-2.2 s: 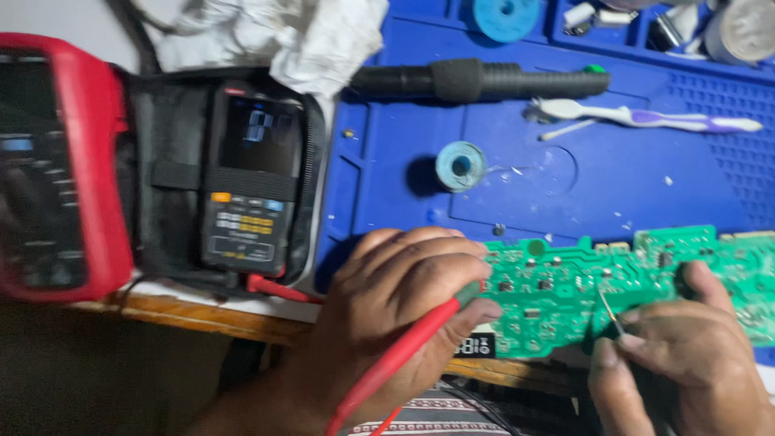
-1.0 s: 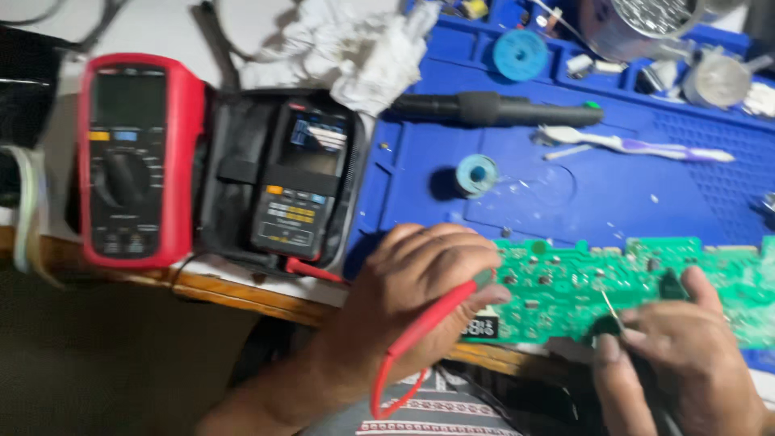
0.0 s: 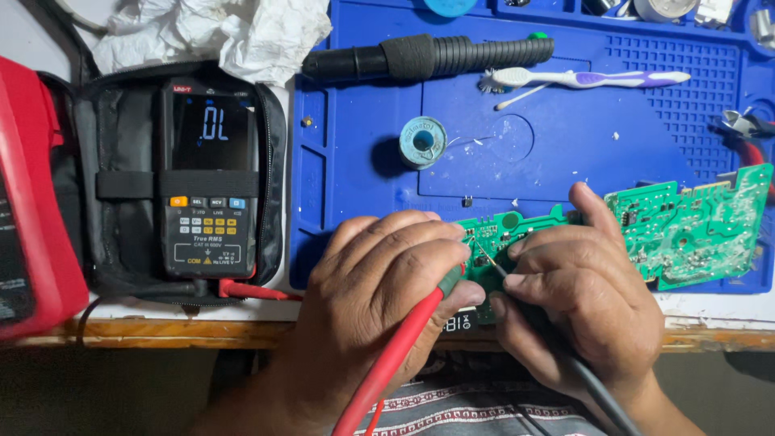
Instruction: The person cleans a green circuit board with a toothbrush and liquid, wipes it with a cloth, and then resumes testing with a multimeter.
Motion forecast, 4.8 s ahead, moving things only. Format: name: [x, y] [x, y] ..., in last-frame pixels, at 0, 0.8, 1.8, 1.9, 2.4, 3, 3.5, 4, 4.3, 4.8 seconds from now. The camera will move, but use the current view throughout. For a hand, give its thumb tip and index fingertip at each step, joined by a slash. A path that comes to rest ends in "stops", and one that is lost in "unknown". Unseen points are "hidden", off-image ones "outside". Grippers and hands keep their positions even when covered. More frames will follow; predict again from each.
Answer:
red multimeter probe: [412, 329] [427, 326] [403, 321] [403, 317] [404, 315] [399, 313] [418, 355] [404, 339] [403, 341] [405, 346]
black multimeter probe: [555, 342] [540, 317] [552, 334] [550, 329] [550, 322] [546, 323] [542, 321] [540, 322] [540, 321] [532, 315]
left hand: [477, 291]/[460, 255] [482, 288]/[460, 261] [475, 290]/[456, 245] [472, 288]/[452, 246] [471, 284]/[452, 244] [467, 283]/[448, 240] [478, 345]/[455, 281] [459, 304]/[436, 262] [458, 307]/[437, 263] [459, 309]/[428, 268]
right hand: [496, 295]/[521, 295] [499, 285]/[518, 290] [498, 292]/[520, 293] [495, 291]/[520, 293] [494, 290]/[518, 292] [489, 289]/[514, 287] [485, 284]/[510, 285] stops

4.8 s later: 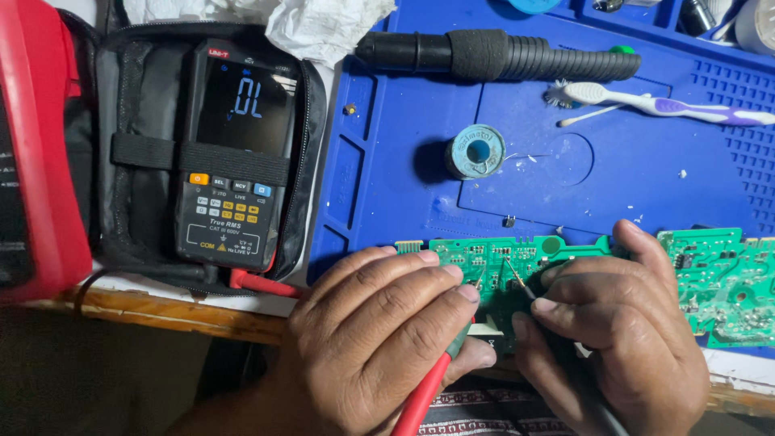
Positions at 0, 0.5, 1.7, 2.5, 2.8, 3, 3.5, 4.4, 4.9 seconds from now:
red multimeter probe: [431, 380] [416, 388] [327, 383] [335, 390] [381, 393] [434, 403] [438, 386] [430, 376] [426, 374]
left hand: [497, 349]/[468, 296] [470, 351]/[447, 306] [396, 362]/[385, 298] [399, 360]/[392, 303] [438, 377]/[422, 313] [488, 360]/[474, 313] [474, 349]/[482, 298] [463, 344]/[468, 288] [458, 344]/[462, 286]

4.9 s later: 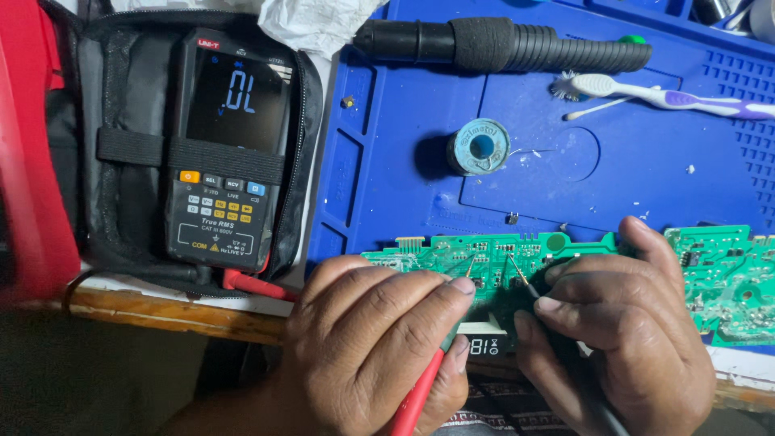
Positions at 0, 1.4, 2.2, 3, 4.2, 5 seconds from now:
left hand: [461, 347]/[464, 286] [453, 349]/[456, 291] [452, 353]/[454, 293] [455, 343]/[455, 289] [458, 339]/[447, 295] [459, 328]/[445, 294]

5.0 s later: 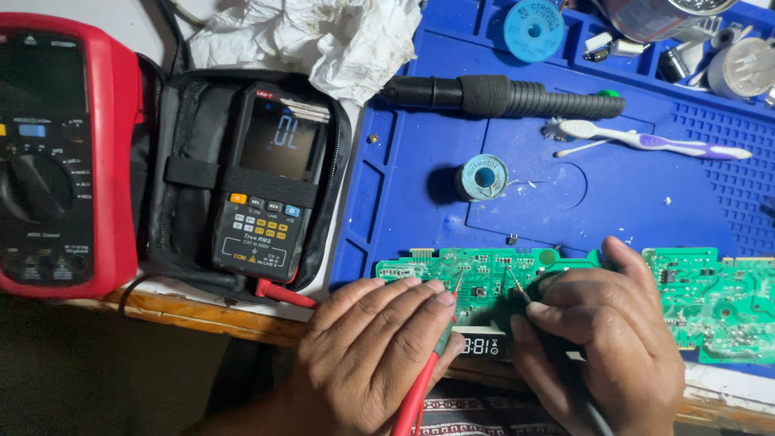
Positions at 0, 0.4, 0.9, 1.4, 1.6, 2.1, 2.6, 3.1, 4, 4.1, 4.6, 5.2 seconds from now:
red multimeter probe: [424, 378] [424, 376] [424, 382] [420, 380] [420, 380] [418, 382] [415, 367] [412, 367] [431, 367] [431, 367] [407, 364] [412, 358]
black multimeter probe: [557, 357] [560, 360] [559, 355] [559, 351] [560, 352] [557, 353] [558, 361] [559, 361] [557, 335] [557, 335] [559, 358] [556, 355]
left hand: [462, 331]/[451, 301] [461, 332]/[449, 301] [459, 329]/[450, 301] [457, 334]/[446, 302] [455, 332]/[444, 301] [454, 328]/[446, 301] [456, 328]/[443, 290] [453, 331]/[443, 295] [468, 325]/[448, 297] [469, 326]/[447, 297] [456, 329]/[439, 292] [460, 322]/[443, 287]

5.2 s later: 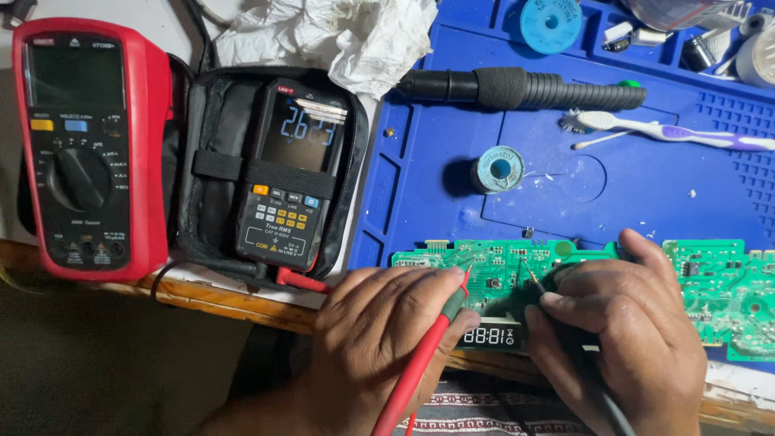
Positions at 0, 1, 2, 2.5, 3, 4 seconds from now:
green circuit board: [620, 297] [620, 297] [620, 297] [632, 323] [744, 359] [605, 288]
red multimeter probe: [427, 346] [444, 344] outside [491, 386] outside [521, 290]
black multimeter probe: [573, 349] [575, 340] outside outside outside outside
left hand: [476, 313]/[458, 278] [483, 299]/[457, 283] outside [533, 358]/[552, 371] outside [524, 350]/[564, 270]
right hand: [532, 309]/[555, 313] [529, 305]/[553, 310] outside outside/[590, 397] [761, 425]/outside outside/[738, 204]

